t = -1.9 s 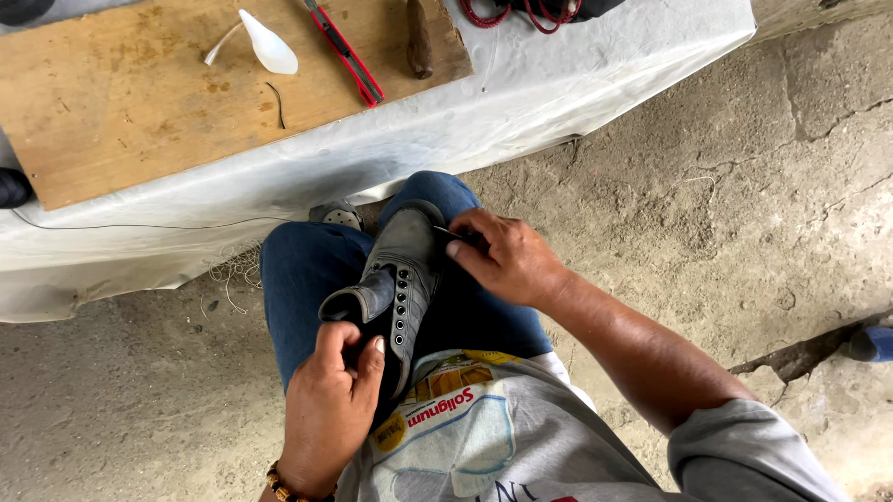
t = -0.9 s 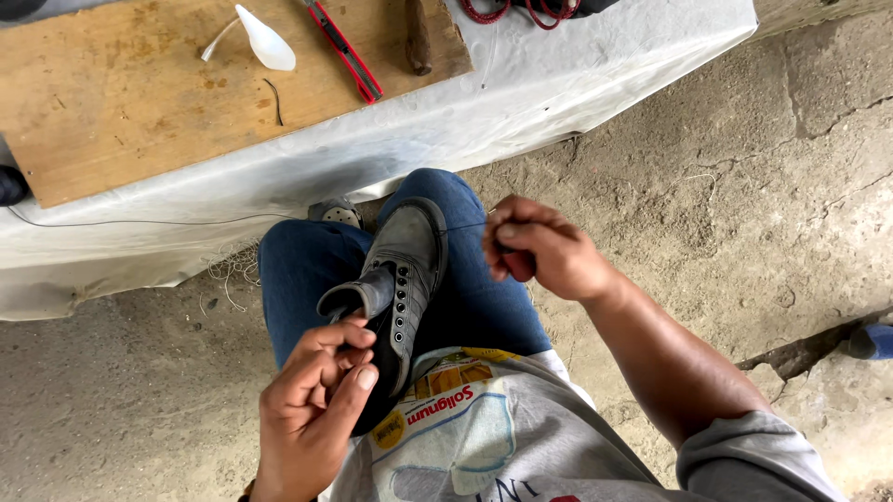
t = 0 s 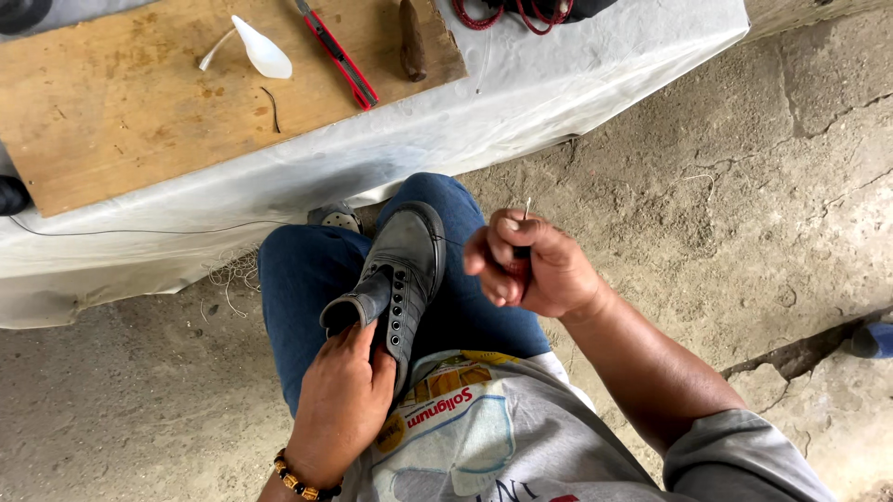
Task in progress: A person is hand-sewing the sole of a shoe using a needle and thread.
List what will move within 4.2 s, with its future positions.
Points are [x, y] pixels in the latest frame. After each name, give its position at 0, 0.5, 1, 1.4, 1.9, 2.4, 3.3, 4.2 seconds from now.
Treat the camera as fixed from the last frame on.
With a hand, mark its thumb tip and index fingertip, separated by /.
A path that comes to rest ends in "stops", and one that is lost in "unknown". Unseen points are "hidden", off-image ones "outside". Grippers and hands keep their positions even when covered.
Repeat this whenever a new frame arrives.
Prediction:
sewing awl with red and black handle: [522, 251] [458, 240] [468, 231] [517, 217] [474, 255] [471, 257] hidden [435, 246]
black sewing thread: [451, 241] [413, 287] [375, 335] hidden hidden hidden hidden hidden
left hand: [383, 350]/[383, 316] [378, 344]/[349, 386] [371, 363]/[371, 373] [431, 266]/[425, 268] [424, 287]/[418, 274] [426, 289]/[419, 275] [441, 293]/[423, 285] [423, 290]/[416, 274]
right hand: [505, 228]/[513, 257] [420, 259]/[458, 245] [439, 255]/[449, 236] [504, 220]/[489, 196] [465, 255]/[444, 236] [465, 258]/[445, 239] [441, 245]/[456, 253] [434, 245]/[441, 243]

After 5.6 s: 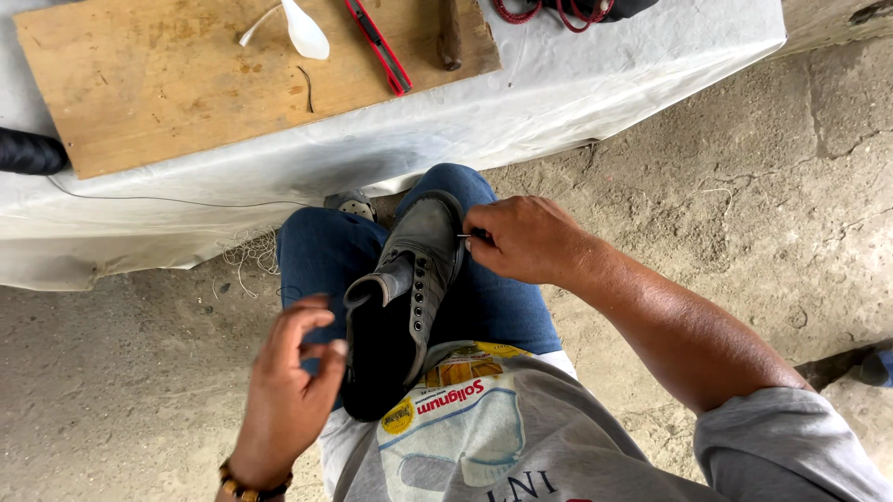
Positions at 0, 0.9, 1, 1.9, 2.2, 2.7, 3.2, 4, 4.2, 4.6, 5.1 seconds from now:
sewing awl with red and black handle: [476, 236] [469, 237] [469, 237] [464, 238] [462, 239] [481, 238] [491, 230] [494, 232] [493, 230] [499, 236] [554, 253]
black sewing thread: hidden hidden hidden hidden hidden hidden hidden [384, 296] [388, 294] [392, 326] [491, 227]
left hand: [340, 346]/[332, 321] [394, 319]/[409, 327] [408, 308]/[422, 316] [438, 281]/[442, 314] [433, 289]/[427, 302] [427, 271]/[418, 260] [420, 291]/[420, 284] [328, 364]/[351, 365] [327, 369]/[344, 375] [340, 369]/[349, 385] [395, 346]/[398, 336]
right hand: [473, 241]/[474, 234] [463, 239]/[481, 236] [458, 232]/[466, 232] [454, 234]/[469, 233] [468, 230]/[467, 232] [452, 245]/[469, 244] [453, 251]/[477, 230] [487, 237]/[479, 221] [493, 233]/[481, 223] [499, 238]/[484, 229] [549, 226]/[526, 226]

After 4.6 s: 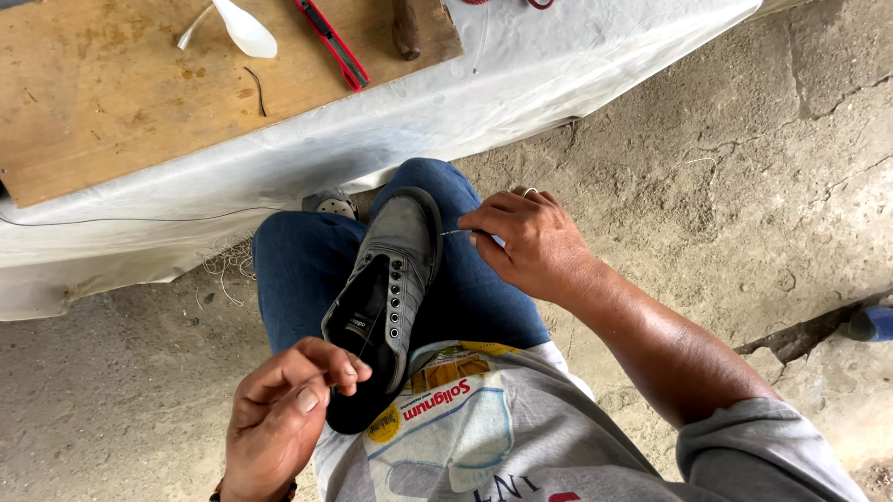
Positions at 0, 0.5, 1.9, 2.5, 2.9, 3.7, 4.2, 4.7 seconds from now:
sewing awl with red and black handle: [476, 231] [530, 248] [456, 234] [449, 237] [498, 224] [466, 215] [420, 255] [430, 220]
black sewing thread: [368, 336] [464, 226] [367, 294] [359, 301] hidden hidden hidden hidden
left hand: [314, 389]/[325, 404] [375, 356]/[377, 345] [365, 305]/[326, 341] [333, 331]/[306, 383] [335, 386]/[346, 393] [372, 360]/[355, 293] [364, 360]/[366, 324] [415, 291]/[407, 274]
right hand: [476, 233]/[460, 225] [524, 220]/[499, 222] [420, 250]/[453, 235] [423, 248]/[452, 242] [463, 233]/[461, 226] [449, 222]/[438, 199] [394, 258]/[378, 261] [409, 230]/[389, 187]

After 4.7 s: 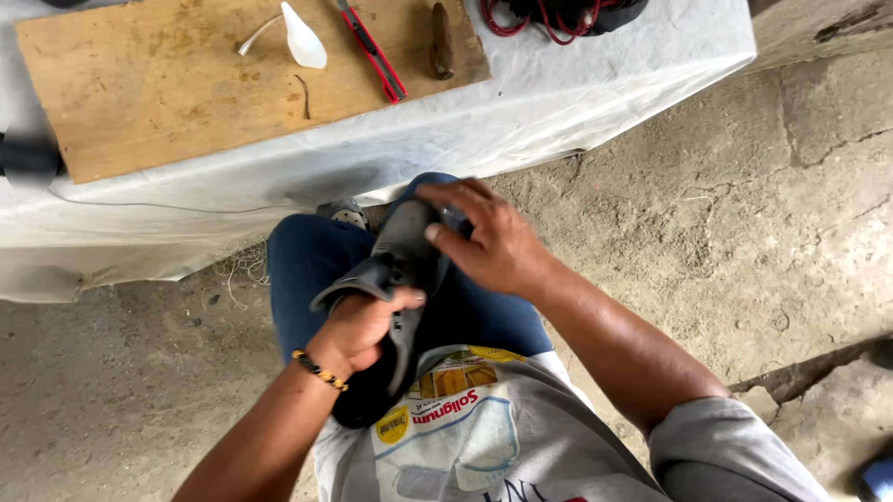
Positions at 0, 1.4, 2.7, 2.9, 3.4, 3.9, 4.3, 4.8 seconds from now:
grey sneaker: [395, 286] [388, 307] [390, 304] [389, 303] [388, 302] [383, 308] [377, 316] [378, 315]
sewing awl with red and black handle: [452, 219] [466, 271] hidden hidden hidden [443, 251] stops
left hand: [428, 293]/[419, 279] [425, 306]/[423, 292] [429, 297]/[424, 286] [430, 301]/[426, 291] [429, 300]/[425, 290] [387, 321]/[381, 301] [308, 355]/[289, 357] [340, 365]/[312, 324]
right hand: [432, 227]/[417, 186] [456, 272]/[438, 254] [438, 264]/[434, 264] [435, 265]/[430, 264] [432, 262]/[434, 263] [441, 259]/[441, 258] stops

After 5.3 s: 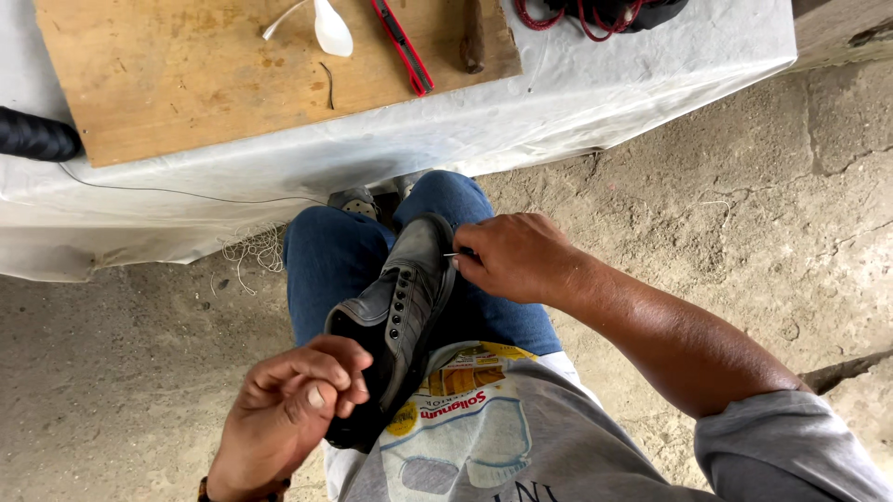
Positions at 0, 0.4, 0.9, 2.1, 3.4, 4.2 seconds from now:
black sewing thread: hidden [369, 290] hidden hidden [376, 345] hidden
left hand: [329, 396]/[342, 383] [357, 335]/[375, 320] [365, 350]/[384, 333] [427, 283]/[432, 280] [331, 372]/[372, 365] [330, 357]/[341, 365]
right hand: [457, 259]/[467, 254] [459, 256]/[469, 253] [460, 251]/[460, 254] [453, 248]/[454, 246] [438, 265]/[465, 247] [470, 243]/[458, 234]

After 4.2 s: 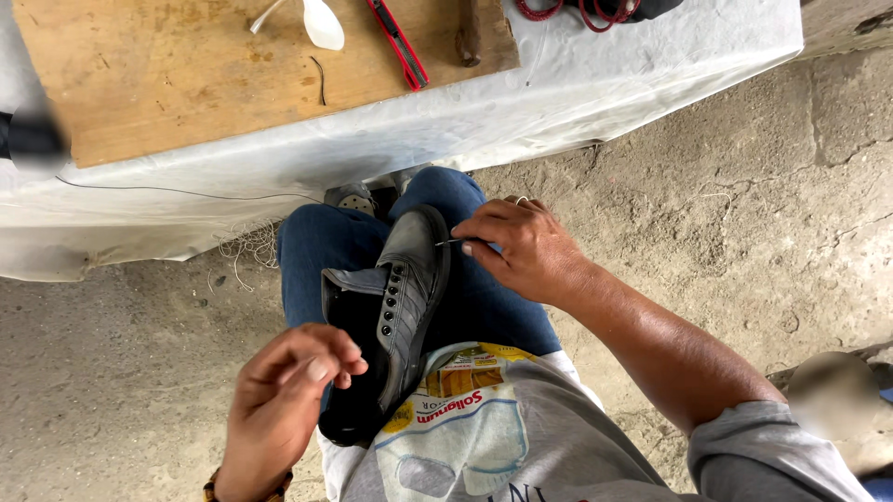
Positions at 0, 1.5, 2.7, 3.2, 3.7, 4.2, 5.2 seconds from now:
sewing awl with red and black handle: [470, 241] [510, 262] [461, 247] [550, 205] [501, 254] [481, 266] hidden
left hand: [325, 364]/[336, 372] [377, 348]/[392, 310] [342, 349]/[311, 395] [415, 266]/[425, 277] [432, 304]/[420, 276] [434, 302]/[424, 273] [440, 303]/[428, 275]
right hand: [468, 243]/[455, 234] [501, 229]/[503, 250] [438, 261]/[465, 256] [521, 203]/[528, 189] [494, 258]/[472, 236] [471, 267]/[451, 248] [464, 263]/[457, 256]

